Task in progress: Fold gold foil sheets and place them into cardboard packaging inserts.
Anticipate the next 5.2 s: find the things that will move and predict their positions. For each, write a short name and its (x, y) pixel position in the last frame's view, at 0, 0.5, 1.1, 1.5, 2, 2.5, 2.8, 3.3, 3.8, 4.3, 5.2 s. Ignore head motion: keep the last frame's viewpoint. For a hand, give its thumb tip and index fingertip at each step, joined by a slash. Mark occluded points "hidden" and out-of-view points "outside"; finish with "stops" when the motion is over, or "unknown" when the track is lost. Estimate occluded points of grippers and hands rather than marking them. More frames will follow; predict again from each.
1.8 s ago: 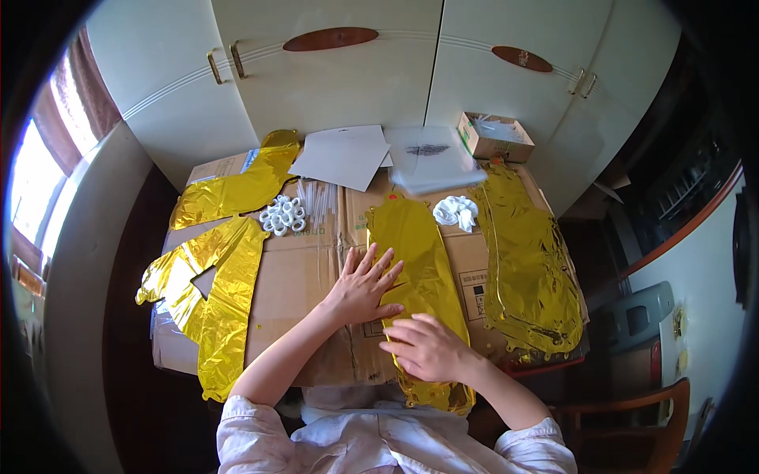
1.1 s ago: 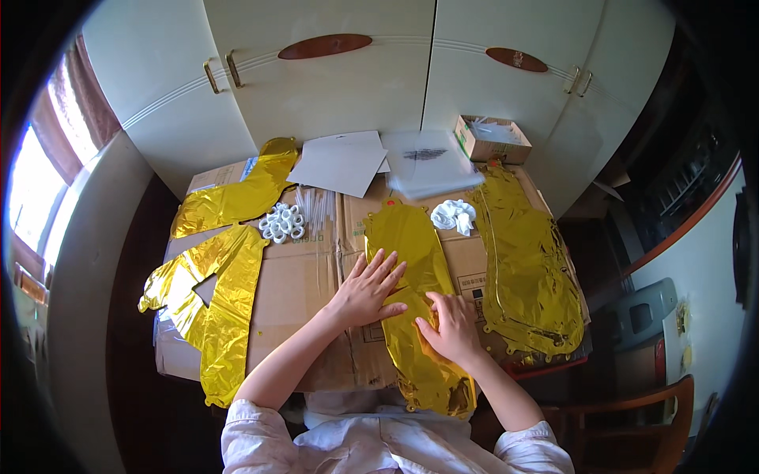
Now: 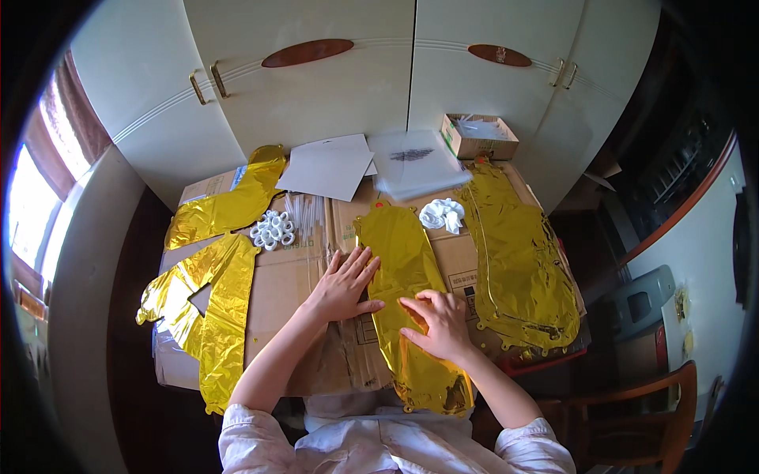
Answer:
left hand: (383, 306)/(375, 257) (378, 299)/(374, 250) (372, 294)/(361, 242) (371, 309)/(365, 245) unknown
right hand: (403, 331)/(410, 297) (400, 337)/(402, 312) (399, 340)/(405, 318) (399, 339)/(398, 315) (396, 367)/(379, 350) (402, 386)/(383, 371) (405, 387)/(381, 373) (415, 334)/(413, 315) (404, 317)/(414, 285) (411, 314)/(413, 288) (414, 317)/(401, 305)

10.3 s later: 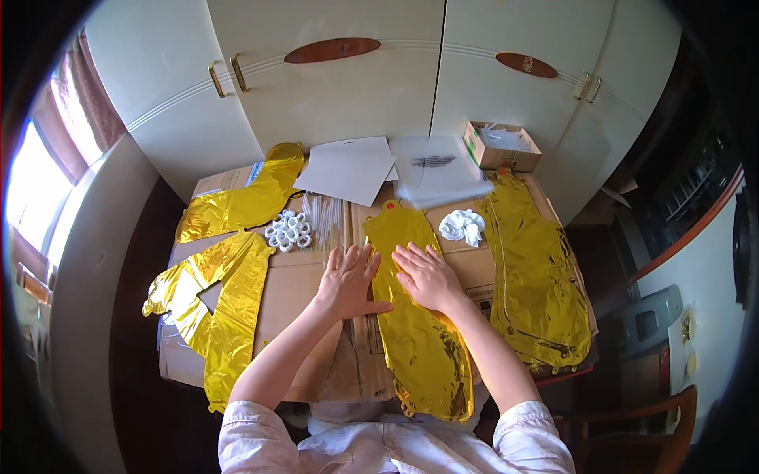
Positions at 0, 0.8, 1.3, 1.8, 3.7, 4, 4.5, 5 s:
left hand: (390, 308)/(375, 252) (380, 300)/(371, 250) (379, 297)/(365, 247) (381, 305)/(361, 242) (389, 367)/(387, 303) unknown
right hand: (398, 276)/(397, 252) (389, 292)/(394, 252) unknown

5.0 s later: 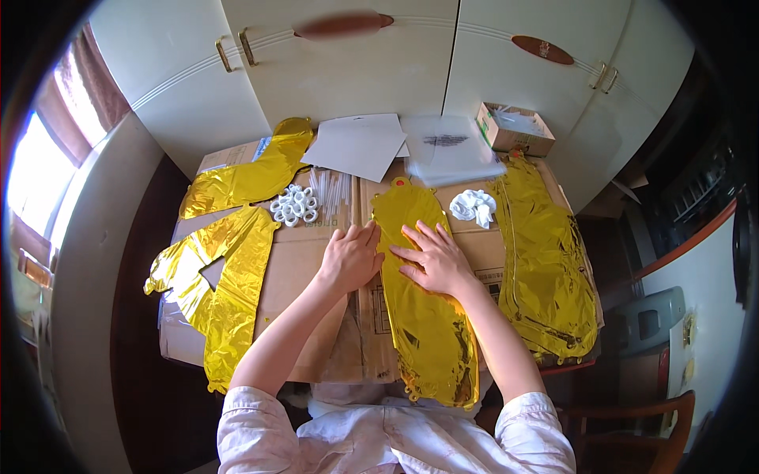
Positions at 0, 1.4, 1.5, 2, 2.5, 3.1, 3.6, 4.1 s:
left hand: (382, 258)/(375, 228) (385, 267)/(371, 219) (386, 268)/(373, 217) (384, 242)/(368, 201) (369, 215)/(360, 188) (405, 297)/(389, 243) unknown
right hand: (401, 270)/(393, 249) (405, 366)/(386, 351) (405, 368)/(387, 354) (404, 369)/(386, 351) (426, 416)/(407, 396) (466, 391)/(477, 376) (456, 389)/(464, 384) (456, 379)/(462, 373)

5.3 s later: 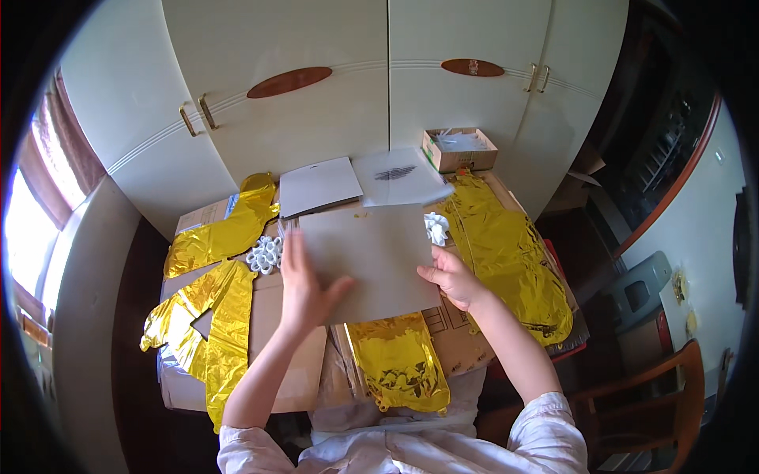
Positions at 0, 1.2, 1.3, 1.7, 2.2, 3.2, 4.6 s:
long gold foil balloon: (391, 338) (391, 338) (391, 338) (391, 338) (392, 333) (392, 335) (377, 291)
grey cardboard insert: (368, 263) (373, 285) (373, 286) (375, 286) hidden hidden (368, 285)
left hand: (339, 275)/(296, 228) (384, 308)/(400, 294) stops
right hand: (414, 268)/(405, 253) (412, 288)/(410, 269) (410, 303)/(403, 291) (421, 320)/(406, 313) (439, 339)/(436, 323) (426, 333)/(415, 332) (404, 297)/(410, 287)

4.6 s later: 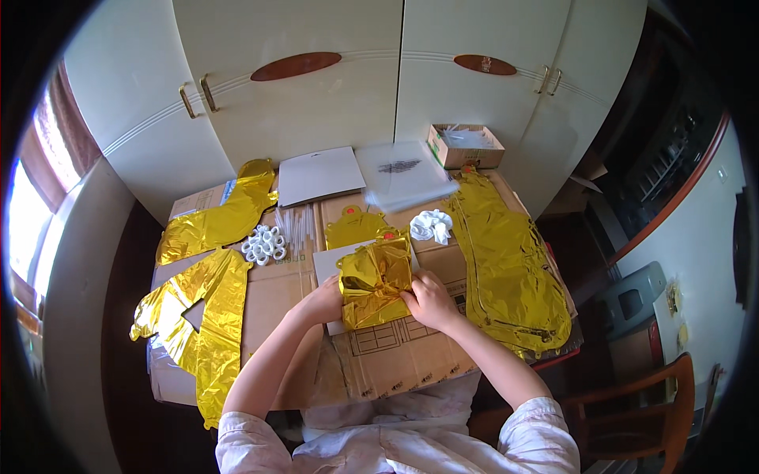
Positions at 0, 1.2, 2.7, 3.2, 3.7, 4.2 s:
left hand: (357, 300)/(367, 286) (349, 268)/(328, 246) (416, 360)/(407, 313) stops
right hand: (402, 294)/(409, 284) (394, 297)/(406, 260) (388, 275)/(402, 241) (383, 237)/(378, 239) (372, 267)/(370, 251) (357, 251)/(358, 238)

